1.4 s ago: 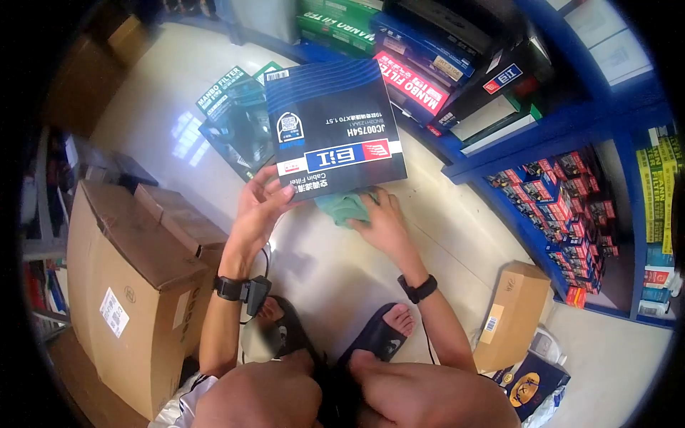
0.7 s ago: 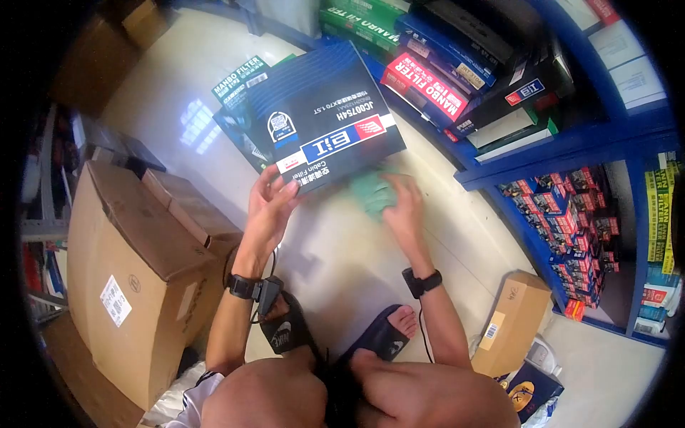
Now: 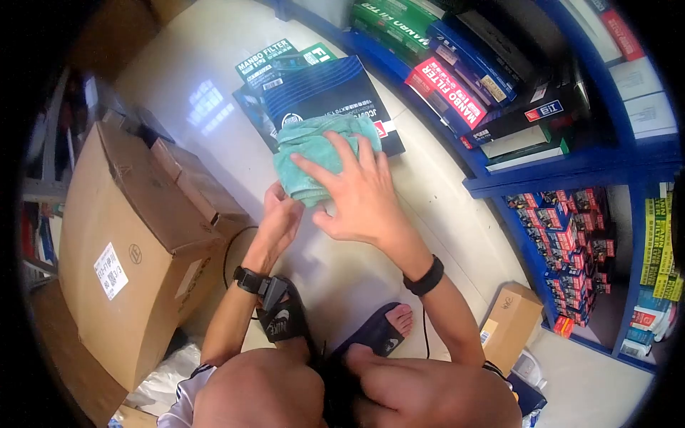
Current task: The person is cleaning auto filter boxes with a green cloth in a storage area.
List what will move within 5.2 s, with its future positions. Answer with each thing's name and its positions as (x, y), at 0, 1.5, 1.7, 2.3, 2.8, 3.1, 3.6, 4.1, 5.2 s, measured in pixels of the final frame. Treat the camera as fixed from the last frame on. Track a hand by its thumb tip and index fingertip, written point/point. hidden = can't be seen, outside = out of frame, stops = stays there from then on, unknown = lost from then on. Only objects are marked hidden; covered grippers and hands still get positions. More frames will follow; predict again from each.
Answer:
black and blue cabin filter box: (329, 118) (317, 118) (321, 120) (320, 119) (319, 118) (320, 119) (319, 116) (312, 123) (316, 120)
green cloth: (321, 153) (301, 128) (314, 93) (304, 118) (310, 116) (324, 85) (297, 112) (326, 65) (321, 149)
left hand: (304, 190)/(302, 171) (311, 190)/(309, 171) (312, 184)/(310, 168) (312, 185)/(312, 168) (313, 187)/(310, 171) (315, 184)/(312, 167) (310, 183)/(309, 166) (314, 182)/(310, 164) (253, 166)/(296, 162)
right hand: (325, 187)/(302, 159) (292, 162)/(270, 137) (308, 113)/(291, 88) (289, 147)/(280, 112) (294, 151)/(291, 117) (315, 92)/(308, 76) (289, 143)/(274, 115) (316, 79)/(317, 52) (331, 186)/(304, 166)

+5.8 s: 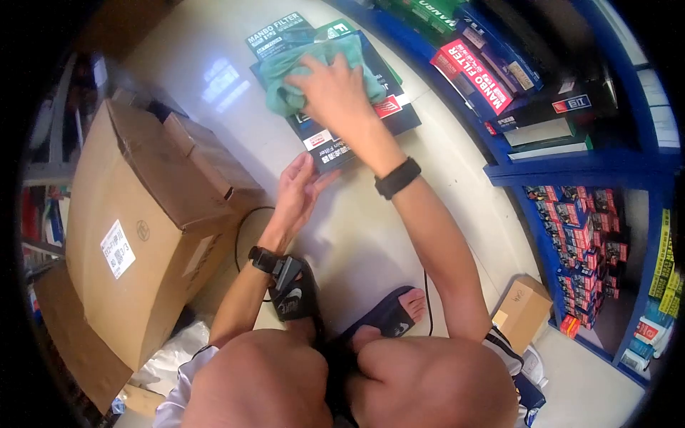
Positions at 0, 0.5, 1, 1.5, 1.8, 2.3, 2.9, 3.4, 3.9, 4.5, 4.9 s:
black and blue cabin filter box: (338, 102) (338, 99) (339, 93) (342, 99) (337, 95) (335, 97) (320, 74) (317, 76) (322, 85) (384, 138) (391, 147)
green cloth: (319, 75) (325, 86) (354, 129) (390, 90) (357, 123) (386, 94) (344, 104) (342, 100) (351, 115) (400, 172) (408, 175)
left hand: (306, 150)/(324, 146) (279, 143)/(319, 141) (293, 143)/(323, 138) (332, 155)/(332, 144) (319, 150)/(322, 145) (308, 139)/(316, 137) (248, 123)/(256, 117) (303, 129)/(298, 127) (316, 131)/(310, 123) (359, 166)/(360, 147) (369, 176)/(365, 157)
right hand: (314, 93)/(291, 77) (326, 108)/(299, 91) (343, 159)/(334, 128) (386, 118)/(392, 85) (344, 162)/(344, 120) (388, 109)/(392, 78) (347, 128)/(343, 90) (338, 133)/(335, 88) (350, 146)/(355, 101) (404, 196)/(404, 163) (417, 194)/(419, 161)

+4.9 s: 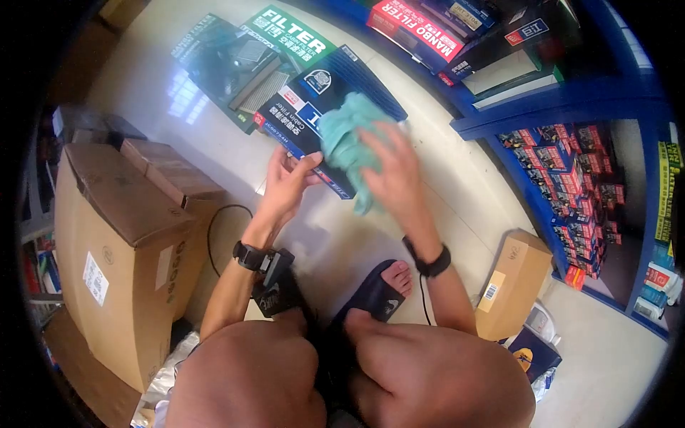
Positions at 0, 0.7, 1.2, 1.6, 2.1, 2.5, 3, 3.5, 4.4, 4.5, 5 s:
black and blue cabin filter box: (332, 118) (344, 137) (344, 151) (339, 152) (331, 146) (330, 132) (324, 130) (337, 122) (341, 129) (340, 130) (350, 128)
green cloth: (353, 142) (363, 154) (377, 130) (355, 129) (401, 127) (405, 130) (400, 135) (411, 128) (389, 95) (372, 101) (333, 134)
left hand: (314, 152)/(308, 135) (324, 170)/(320, 147) (333, 179)/(328, 151) (322, 182)/(321, 155) (297, 182)/(295, 134) (276, 183)/(285, 133) (309, 150)/(274, 106) (307, 156)/(285, 119) (306, 161)/(297, 136) (309, 161)/(299, 136) (302, 171)/(293, 149)
right hand: (369, 161)/(361, 125) (378, 166)/(369, 132) (387, 138)/(383, 115) (369, 139)/(357, 110) (406, 130)/(414, 106) (410, 134)/(421, 109) (406, 138)/(418, 113) (416, 131)/(431, 104) (399, 109)/(383, 82) (385, 124)/(362, 97) (308, 174)/(314, 135)

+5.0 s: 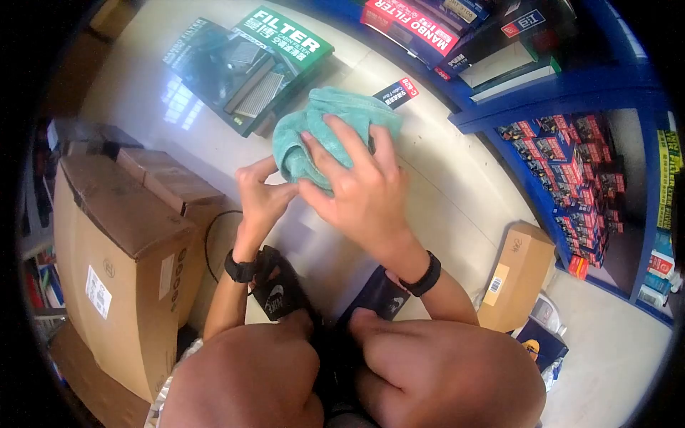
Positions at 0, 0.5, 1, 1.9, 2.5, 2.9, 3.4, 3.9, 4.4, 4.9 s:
black and blue cabin filter box: (348, 126) (345, 126) (347, 139) (353, 118) (344, 138) (333, 126) (348, 120) (350, 114) (361, 120) (366, 130)
green cloth: (332, 134) (398, 85) (379, 110) (425, 99) (427, 105) (404, 89) (417, 113) (368, 124) (339, 133) (412, 97)
left hand: (302, 172)/(291, 150) (309, 161)/(297, 137) (316, 168)/(305, 143) (302, 156)/(293, 131) (311, 154)/(309, 122) (284, 151)/(271, 123) (313, 150)/(297, 119) (316, 154)/(304, 121) (314, 166)/(302, 147) (325, 169)/(321, 139)
right hand: (308, 176)/(312, 135) (392, 98)/(402, 74) (363, 137)/(375, 103) (427, 92)/(442, 75) (419, 128)/(440, 92) (395, 114)/(402, 82) (404, 135)/(415, 101) (370, 150)/(368, 122) (322, 157)/(308, 134) (398, 108)/(394, 83)

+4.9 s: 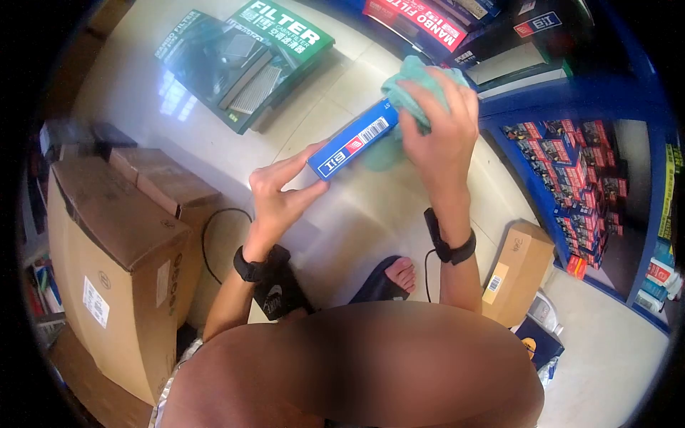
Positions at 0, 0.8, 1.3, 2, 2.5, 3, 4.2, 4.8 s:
black and blue cabin filter box: (369, 131) (378, 135) (376, 139) (372, 146) (355, 124) (341, 107) (350, 122) (354, 124)
green cloth: (420, 96) (436, 95) (436, 106) (444, 131) (467, 151) (361, 154) (347, 160) (346, 172)
left hand: (325, 170)/(321, 139) (328, 175)/(325, 142) (309, 183)/(306, 145) (309, 155)/(329, 157) (316, 178)/(308, 130) (325, 187)/(300, 113) (323, 197)/(305, 129) (328, 195)/(308, 131)
right hand: (404, 108)/(401, 82) (427, 99)/(427, 74) (433, 106)/(439, 85) (444, 130)/(452, 107) (480, 140)/(487, 117) (356, 183)/(351, 144) (349, 183)/(338, 134) (357, 193)/(333, 150)

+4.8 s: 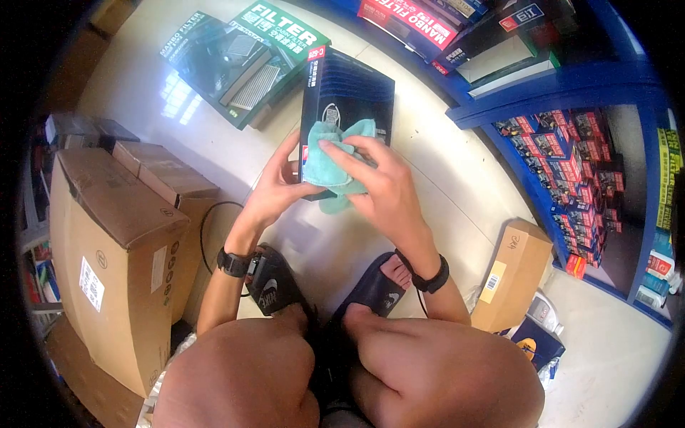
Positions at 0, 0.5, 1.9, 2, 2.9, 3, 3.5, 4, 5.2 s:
black and blue cabin filter box: (348, 118) (359, 145) (369, 128) (367, 124) (346, 100) (339, 92) (341, 93) (330, 94) (333, 94)
green cloth: (338, 160) (375, 119) (388, 117) (414, 115) (375, 134) (342, 152) (382, 139) (351, 153) (389, 151)
left hand: (322, 185)/(304, 125) (332, 205)/(327, 141) (337, 199)/(324, 126) (336, 199)/(323, 123) (334, 178)/(308, 106) (324, 173)/(296, 101) (328, 179)/(300, 102) (318, 169)/(290, 107) (290, 172)/(271, 103)
right hand: (349, 181)/(325, 138) (372, 114)/(368, 77) (386, 116)/(390, 78) (412, 100)/(422, 70) (367, 148)/(364, 108) (338, 178)/(328, 131) (387, 139)/(393, 100) (349, 167)/(345, 125) (391, 163)/(380, 130)

